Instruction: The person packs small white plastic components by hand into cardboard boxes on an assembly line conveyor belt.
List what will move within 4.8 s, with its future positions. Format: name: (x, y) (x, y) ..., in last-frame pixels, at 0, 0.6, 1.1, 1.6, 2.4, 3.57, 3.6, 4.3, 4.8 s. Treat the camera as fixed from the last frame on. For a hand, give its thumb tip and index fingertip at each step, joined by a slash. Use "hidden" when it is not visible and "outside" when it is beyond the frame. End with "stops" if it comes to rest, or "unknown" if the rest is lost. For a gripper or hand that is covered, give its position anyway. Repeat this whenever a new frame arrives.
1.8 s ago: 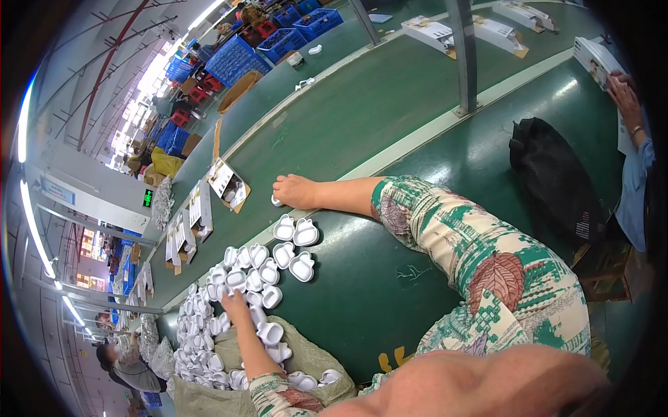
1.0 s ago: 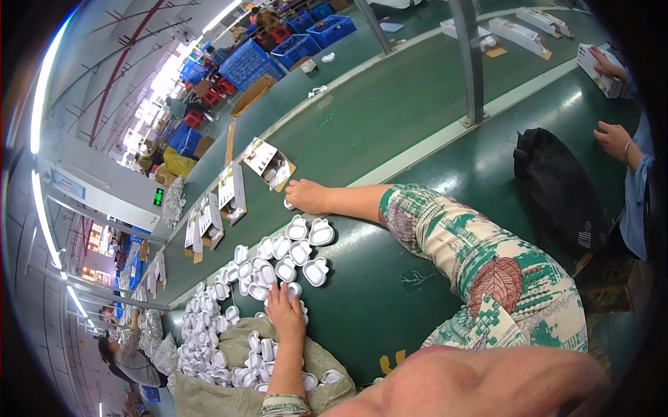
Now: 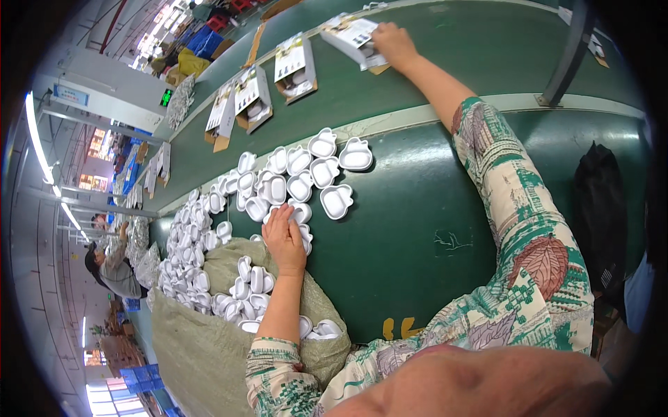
white plastic component: (373, 46) (401, 56) (401, 56) (401, 56) hidden hidden hidden hidden hidden
white plastic component: (356, 155) (336, 144) (325, 147) (275, 167) (275, 167) hidden hidden hidden hidden
white plastic component: (323, 144) (323, 144) (323, 144) (282, 156) (330, 112) hidden hidden hidden hidden
white plastic component: (325, 171) (325, 171) (325, 171) (325, 171) (260, 235) (274, 126) (274, 126) hidden hidden
white plastic component: (301, 186) (301, 186) (301, 186) (301, 186) (301, 186) (226, 213) (228, 210) (227, 212) (210, 186)
left hand: (293, 222)/(293, 209) (266, 249)/(265, 236) (262, 231)/(261, 220) (259, 253)/(259, 241) unknown
right hand: (377, 43)/(374, 40) (333, 165)/(331, 160) (317, 77)/(313, 73) (307, 147)/(303, 144) (285, 233)/(279, 230) (244, 218)/(238, 216) (244, 211)/(239, 209) (236, 214)/(235, 212) (217, 189)/(216, 188)

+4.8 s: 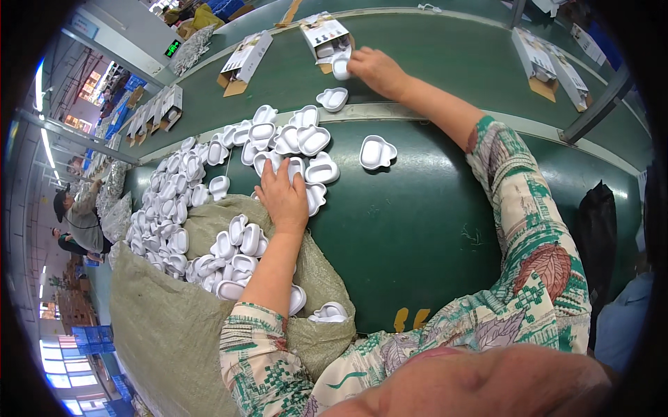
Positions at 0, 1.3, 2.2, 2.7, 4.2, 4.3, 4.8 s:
white plastic component: (377, 152) (377, 152) (377, 152) (386, 150) (333, 73) (414, 70) (414, 70)
white plastic component: (341, 67) (451, 58) hidden hidden hidden hidden hidden
white plastic component: (332, 99) (394, 88) (364, 52) (446, 51) hidden hidden hidden
white plastic component: (304, 118) (304, 118) (304, 118) (304, 118) (304, 118) (304, 118) (311, 101)
left hand: (296, 177)/(286, 160) (350, 152)/(340, 140) (318, 150)/(310, 138) unknown
right hand: (357, 72)/(355, 71) (412, 100)/(412, 95) (365, 55)/(368, 54) (423, 151)/(421, 139) (340, 71)/(338, 66) (329, 90)/(323, 85) (325, 104)/(322, 102)

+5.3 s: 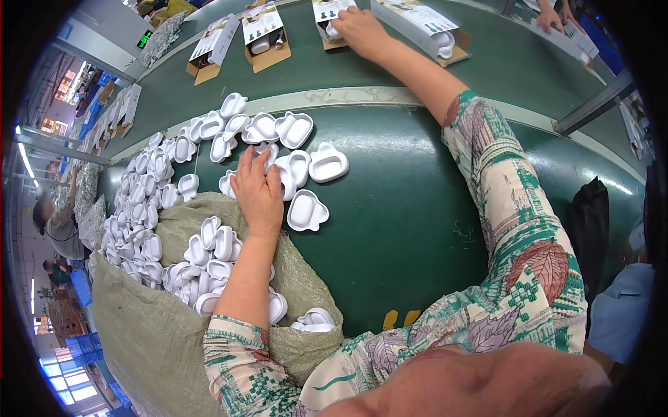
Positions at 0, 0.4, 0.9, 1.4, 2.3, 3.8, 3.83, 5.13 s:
white plastic component: (334, 30) (350, 33) (350, 33) (350, 33) hidden hidden hidden hidden
white plastic component: (295, 129) (295, 129) (304, 71) hidden hidden hidden hidden hidden
white plastic component: (262, 127) (262, 127) (262, 127) (262, 127) (366, 19) hidden hidden hidden
white plastic component: (328, 164) (328, 164) (328, 164) (328, 164) (328, 164) (280, 145) (278, 140) (309, 94)
right hand: (343, 31)/(338, 27) (294, 99)/(282, 95) (318, 73)/(319, 68) (350, 33)/(351, 28) (389, 23)/(385, 21) (316, 194)/(320, 190) (315, 181)/(319, 175) (376, 106)/(385, 96)

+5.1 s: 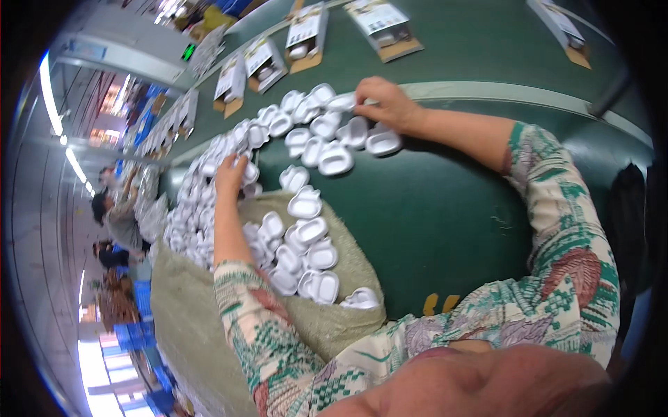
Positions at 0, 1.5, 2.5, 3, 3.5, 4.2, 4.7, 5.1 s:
white plastic component: (383, 141) (618, 131) hidden hidden hidden hidden hidden hidden
left hand: (245, 157)/(234, 154) (601, 130)/(597, 109) (595, 129)/(591, 107) stops
right hand: (360, 111)/(365, 104) (625, 143)/(625, 134) unknown

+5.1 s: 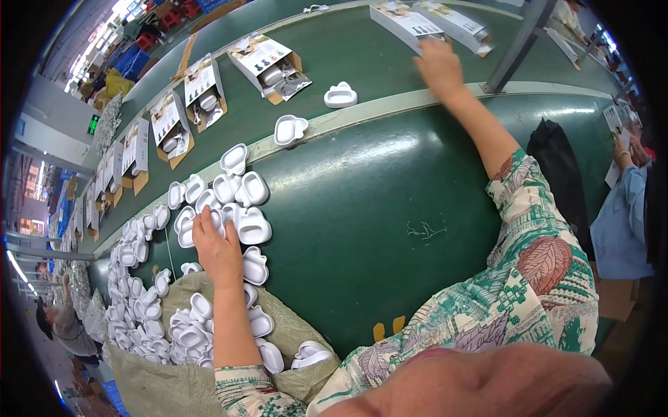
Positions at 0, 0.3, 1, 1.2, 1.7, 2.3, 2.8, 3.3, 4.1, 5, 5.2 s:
white plastic component: (290, 129) (290, 129) (290, 129) (290, 129) (290, 129) (290, 129) (279, 128) (372, 53) hidden hidden hidden
white plastic component: (431, 60) (445, 59) hidden hidden hidden hidden hidden hidden hidden hidden hidden
white plastic component: (340, 96) (340, 96) (423, 72) (408, 79) (314, 60) hidden hidden hidden hidden hidden hidden
white plastic component: (234, 160) (234, 160) (234, 160) (234, 160) (234, 160) (234, 160) (230, 146) (265, 117) (324, 61) hidden hidden
white plastic component: (253, 189) (253, 189) (253, 189) (253, 189) (253, 189) (253, 189) (266, 171) (308, 156) (308, 156) (304, 58) (327, 50)
white plastic component: hidden hidden hidden hidden hidden (214, 199) (246, 162) (274, 139) stops
white plastic component: hidden hidden hidden hidden hidden hidden (227, 170) (258, 142) (246, 147) stops
white plastic component: hidden hidden hidden hidden hidden hidden (258, 188) (279, 172) stops
white plastic component: (254, 226) (254, 226) (254, 226) (254, 226) (254, 226) (254, 226) (267, 213) (290, 198) stops
right hand: (413, 58)/(413, 51) (446, 61)/(445, 60) (420, 77)/(424, 72) (415, 84)/(413, 83) (327, 62)/(325, 61) (318, 63)/(315, 55) (297, 136)/(295, 132) (370, 52)/(370, 49) (335, 65)/(333, 62) (315, 55)/(314, 51) (288, 87)/(285, 78)

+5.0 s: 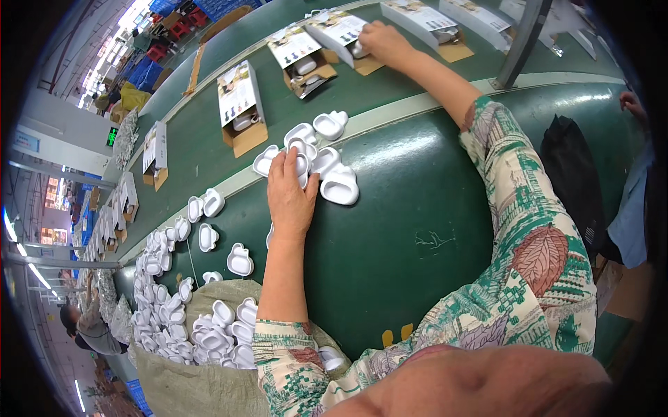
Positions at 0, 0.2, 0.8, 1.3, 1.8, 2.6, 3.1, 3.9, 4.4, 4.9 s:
white plastic component: (358, 48) (384, 40) (384, 40) hidden hidden hidden hidden hidden hidden hidden
white plastic component: (330, 125) (330, 125) (349, 75) hidden hidden hidden hidden hidden hidden hidden
white plastic component: (300, 136) (300, 136) (300, 136) (300, 136) (350, 98) (418, 49) hidden hidden hidden hidden
white plastic component: hidden hidden (298, 158) (298, 158) (298, 158) (292, 159) (276, 87) (329, 57) stops
white plastic component: (326, 162) (326, 162) (326, 162) (326, 162) (326, 162) (326, 162) (326, 162) (309, 173) (306, 159) (320, 93)
left hand: (314, 176)/(293, 149) (309, 172)/(289, 145) (309, 186)/(289, 157) (294, 180)/(272, 159) (293, 184)/(273, 162) (294, 180)/(273, 159) (286, 183)/(264, 163) (264, 189)/(246, 172) (277, 190)/(256, 165) (274, 187)/(248, 164)
right hand: (366, 46)/(365, 43) (347, 74)/(343, 65) (354, 85)/(354, 77) (319, 121)/(308, 119) (361, 108)/(363, 99) (313, 159)/(306, 156) (289, 90)/(290, 88) (315, 177)/(307, 176) (316, 170)/(313, 164) (320, 106)/(321, 99)

